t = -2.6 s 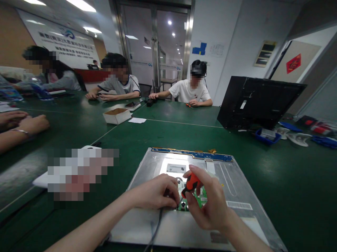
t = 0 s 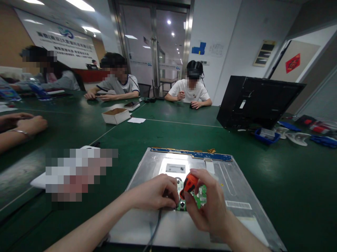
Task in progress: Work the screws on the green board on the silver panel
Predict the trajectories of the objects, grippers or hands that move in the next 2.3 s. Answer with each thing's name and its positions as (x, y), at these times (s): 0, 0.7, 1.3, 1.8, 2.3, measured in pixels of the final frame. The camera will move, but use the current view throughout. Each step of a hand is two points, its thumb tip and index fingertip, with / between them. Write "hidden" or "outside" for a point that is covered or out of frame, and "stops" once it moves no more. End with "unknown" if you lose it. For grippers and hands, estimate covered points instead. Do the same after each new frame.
right hand: (188, 196)/(191, 174) (191, 191)/(189, 171) (189, 190)/(193, 174) (192, 187)/(190, 171) (189, 190)/(198, 176)

